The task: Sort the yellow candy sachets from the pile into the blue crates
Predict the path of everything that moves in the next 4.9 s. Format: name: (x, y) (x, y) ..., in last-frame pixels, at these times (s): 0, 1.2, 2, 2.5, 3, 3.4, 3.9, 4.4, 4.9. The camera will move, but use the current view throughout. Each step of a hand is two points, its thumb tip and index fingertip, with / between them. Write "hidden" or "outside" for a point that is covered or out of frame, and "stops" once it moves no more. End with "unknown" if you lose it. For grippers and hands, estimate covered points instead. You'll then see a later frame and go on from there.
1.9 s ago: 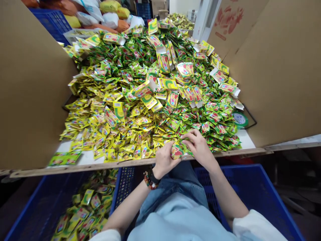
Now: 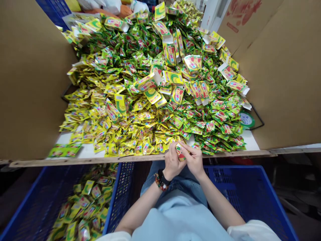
small yellow candy box: (120, 103) (120, 103) (120, 103) (120, 103) (147, 119) (169, 132) (173, 146) (180, 150) (182, 152)
bunch of candy sachets: hidden hidden (180, 144) (181, 143) (192, 144) (194, 136) (191, 142) (187, 144) hidden
right hand: (180, 149)/(177, 142) (202, 154)/(192, 145) (188, 146)/(185, 147) (180, 146)/(182, 142) (190, 140)/(189, 139) (193, 135)/(194, 132) (191, 140)/(191, 139) (191, 145)/(187, 146) (187, 145)/(183, 140)

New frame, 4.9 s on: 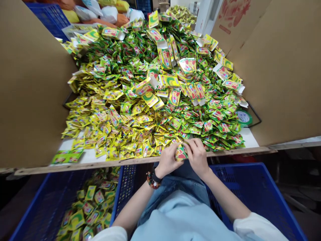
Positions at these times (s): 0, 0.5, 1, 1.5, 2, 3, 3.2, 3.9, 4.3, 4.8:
small yellow candy box: (114, 116) (114, 116) (114, 116) (114, 116) (114, 116) (114, 116) (114, 116) (114, 116) (116, 114) (176, 151)
bunch of candy sachets: hidden hidden hidden hidden hidden (186, 149) (185, 150) (195, 148) (191, 147) (186, 143)
left hand: (182, 159)/(183, 144) (184, 156)/(178, 142) (184, 155)/(178, 140) (179, 154)/(174, 142) (150, 149)/(148, 146) (181, 147)/(183, 141) (181, 149)/(182, 139) unknown
right hand: (185, 145)/(181, 141) (185, 149)/(182, 137) (179, 148)/(177, 142) (178, 157)/(173, 146) (199, 153)/(192, 150) (189, 146)/(193, 149) (188, 148)/(192, 151) (191, 147)/(192, 143) (190, 147)/(189, 144) (191, 143)/(187, 142)

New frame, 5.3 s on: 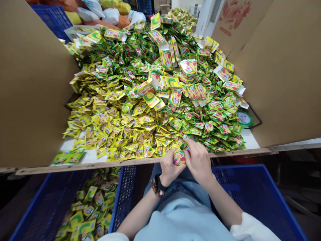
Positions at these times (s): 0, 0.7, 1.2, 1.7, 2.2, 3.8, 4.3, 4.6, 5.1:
small yellow candy box: (180, 157) (183, 153) (180, 152) (128, 165) hidden hidden hidden hidden hidden
small yellow candy box: (144, 87) (144, 87) (144, 87) (144, 87) (144, 87) (144, 87) (146, 84) (174, 122) (183, 148)
bunch of candy sachets: hidden hidden hidden hidden (189, 144) (179, 142) (194, 144) (202, 133) (185, 140)
left hand: (183, 160)/(177, 149) (186, 158)/(180, 147) (185, 157)/(177, 143) (139, 164)/(127, 161) (171, 131)/(172, 126) (183, 143)/(178, 140) (145, 90)/(146, 83) (173, 127)/(168, 113) (183, 151)/(178, 140)
right hand: (187, 147)/(182, 139) (180, 151)/(179, 138) (180, 151)/(176, 143) (183, 151)/(182, 145) (190, 145)/(187, 142) (182, 138)/(182, 135) (194, 140)/(194, 139) (202, 131)/(203, 130) (183, 137)/(180, 137)

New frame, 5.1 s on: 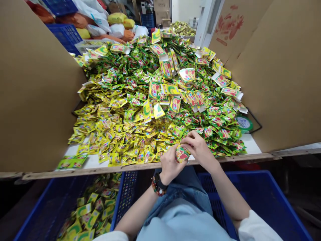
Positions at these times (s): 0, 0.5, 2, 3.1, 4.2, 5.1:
small yellow candy box: (147, 110) (147, 110) (147, 110) (147, 109) (182, 154) (177, 154)
bunch of candy sachets: hidden hidden (179, 148) (193, 150) (185, 145) hidden
right hand: (182, 142)/(179, 142) (181, 151)/(179, 139) (184, 150)/(177, 144) (191, 147)/(191, 145) (186, 149)/(181, 145) (182, 152)/(183, 138)

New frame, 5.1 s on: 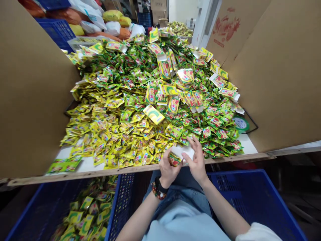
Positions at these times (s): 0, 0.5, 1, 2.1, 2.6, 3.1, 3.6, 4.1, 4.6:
small yellow candy box: (177, 156) (173, 156) (166, 165) hidden hidden hidden hidden hidden hidden
small yellow candy box: (154, 114) (154, 114) (154, 114) (154, 114) (154, 114) (151, 121) (173, 152) (176, 159) (178, 158)
bunch of candy sachets: hidden hidden hidden (174, 147) (182, 144) (189, 141) (181, 143) hidden hidden
left hand: (181, 159)/(173, 149) (177, 159)/(172, 149) (163, 163)/(158, 156) (169, 146)/(166, 143) (178, 139)/(175, 137) (146, 128)/(150, 121) (170, 155)/(167, 145) (179, 162)/(173, 150) (180, 160)/(174, 150)
right hand: (181, 153)/(182, 139) (172, 159)/(167, 151) (173, 164)/(167, 158) (178, 146)/(182, 146) (188, 140)/(188, 139) (192, 139)/(192, 138) (184, 141)/(179, 142) (178, 151)/(175, 151) (178, 153)/(176, 143)

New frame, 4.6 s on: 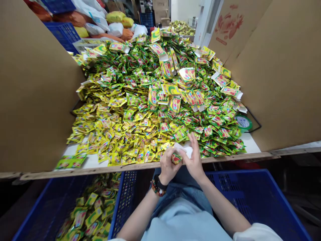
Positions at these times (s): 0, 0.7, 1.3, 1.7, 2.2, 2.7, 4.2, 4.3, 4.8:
small yellow candy box: (152, 96) (152, 96) (152, 96) (152, 96) (153, 95) (166, 132) (172, 153) (172, 154) (152, 168)
small yellow candy box: (171, 89) (171, 89) (171, 89) (171, 89) (170, 90) (165, 98) stops
bunch of candy sachets: hidden hidden hidden (174, 145) (192, 146) (182, 133) hidden hidden hidden
left hand: (181, 159)/(175, 149) (178, 158)/(176, 147) (153, 145)/(151, 143) (167, 142)/(168, 144) (154, 102)/(149, 98) (166, 137)/(160, 128) (176, 157)/(168, 145) (177, 157)/(169, 145) (152, 164)/(143, 156)
right hand: (179, 152)/(177, 142) (174, 162)/(168, 152) (179, 141)/(174, 141) (174, 145)/(175, 139) (190, 146)/(189, 143) (184, 132)/(180, 131) (171, 153)/(168, 147) (172, 151)/(169, 145) (173, 155)/(167, 147)

